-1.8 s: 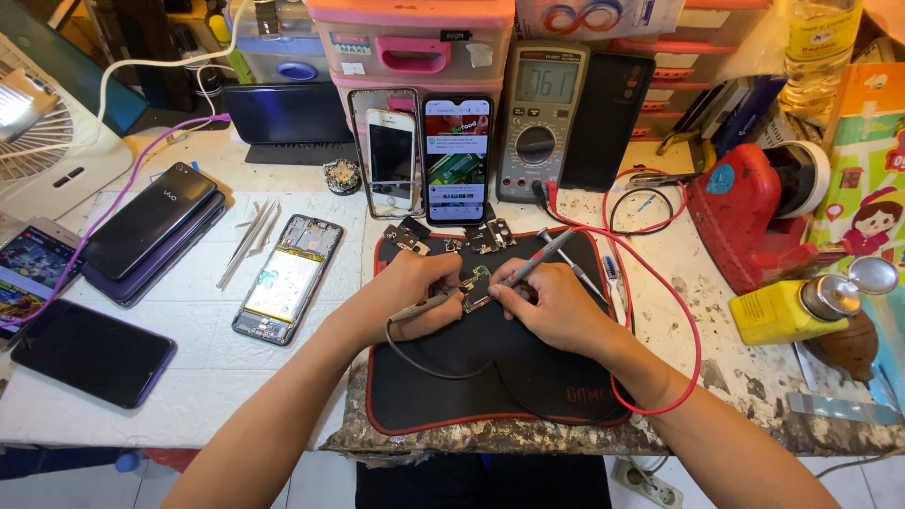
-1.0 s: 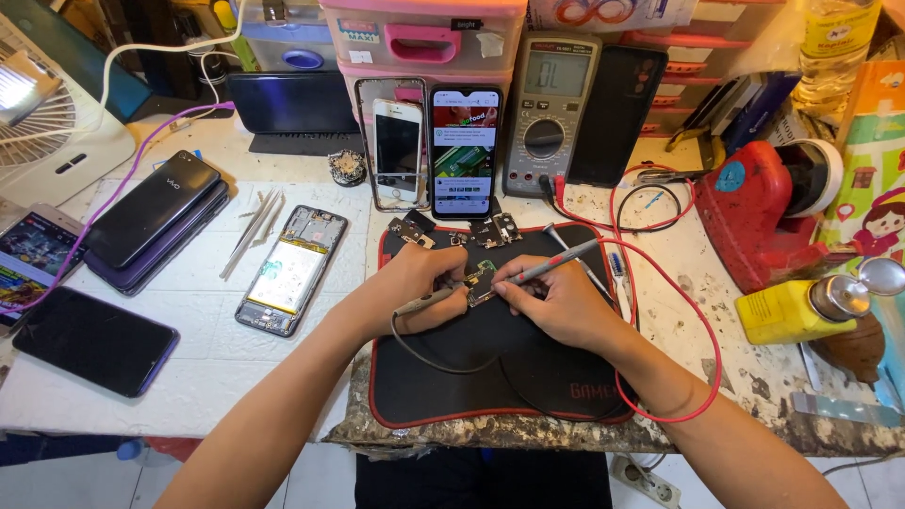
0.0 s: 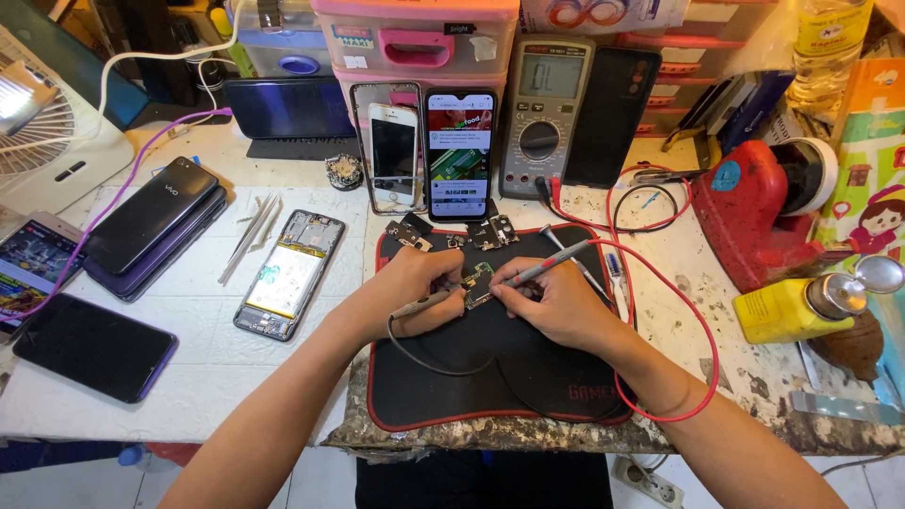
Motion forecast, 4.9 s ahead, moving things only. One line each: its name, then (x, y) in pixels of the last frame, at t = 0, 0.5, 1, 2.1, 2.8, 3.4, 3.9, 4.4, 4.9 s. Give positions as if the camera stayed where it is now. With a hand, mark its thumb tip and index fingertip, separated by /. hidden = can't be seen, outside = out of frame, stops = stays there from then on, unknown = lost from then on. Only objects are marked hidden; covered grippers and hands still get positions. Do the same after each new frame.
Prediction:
grey multimeter probe with red lead: (544, 264) (546, 263) (545, 263) (547, 262) (544, 265) (544, 266) (545, 266) (545, 266) (540, 351)
grey multimeter probe with black lead: (424, 301) (425, 299) (425, 299) (426, 301) (428, 301) (428, 303) (427, 301) (428, 301) (443, 324)
left hand: (469, 287)/(450, 296) (469, 287)/(451, 296) (469, 287)/(451, 296) (469, 286)/(449, 297) (470, 289)/(450, 296) (467, 289)/(447, 298) (469, 290)/(450, 296) (468, 288)/(452, 295) (489, 278)/(491, 269)
right hand: (497, 289)/(490, 289) (499, 287)/(492, 288) (498, 288)/(491, 288) (498, 286)/(490, 289) (499, 287)/(491, 289) (498, 289)/(492, 290) (500, 287)/(492, 291) (501, 289)/(493, 291) (491, 315)/(481, 308)

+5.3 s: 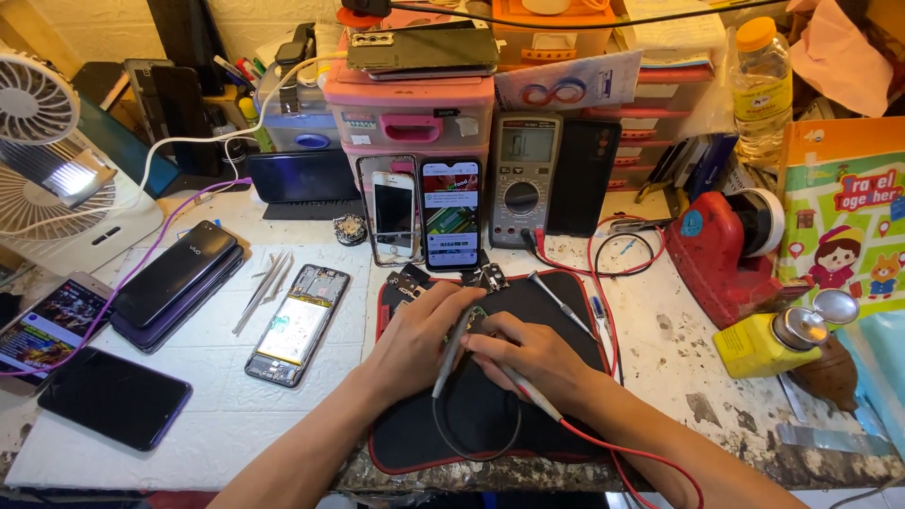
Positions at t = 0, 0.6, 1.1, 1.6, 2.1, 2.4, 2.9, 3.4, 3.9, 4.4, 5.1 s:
grey multimeter probe with red lead: (526, 386) (539, 385) (531, 377) (532, 375) (532, 372) (534, 368) stops
grey multimeter probe with black lead: (450, 355) (486, 364) (482, 361) (483, 359) (484, 356) stops
left hand: (469, 320)/(483, 292) (336, 264)/(362, 234) (261, 189)/(260, 152) (276, 185)/(256, 158) (281, 202)/(260, 154) (266, 195)/(260, 170) (274, 188)/(272, 155) (269, 177)/(278, 147) (302, 164)/(274, 158) (268, 186)/(276, 156) (270, 164)/(270, 150)

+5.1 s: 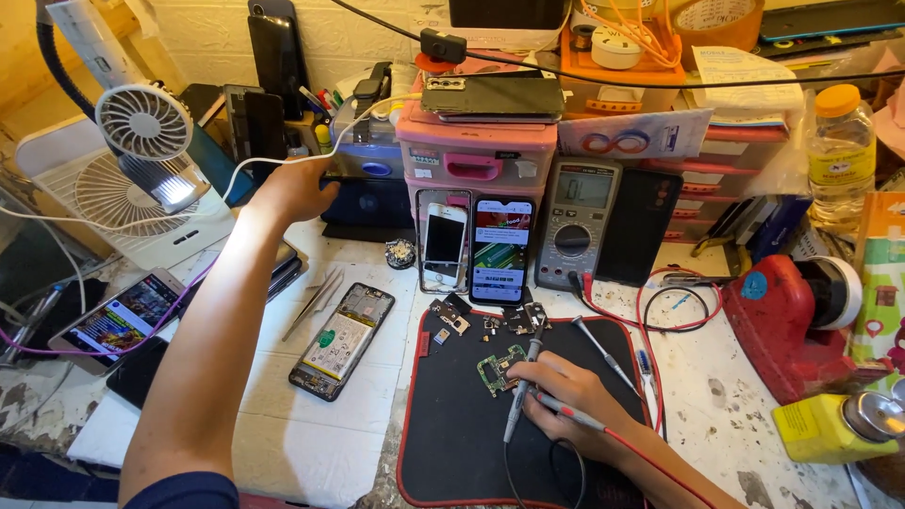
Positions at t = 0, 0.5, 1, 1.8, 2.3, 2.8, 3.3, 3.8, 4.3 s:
left hand: (336, 185)/(337, 171) (368, 238)/(376, 243) (343, 231)/(338, 168) (319, 206)/(332, 171) (320, 206)/(333, 172) (325, 209)/(333, 173) (323, 203)/(331, 174) (324, 202)/(332, 174) (308, 222)/(318, 208)

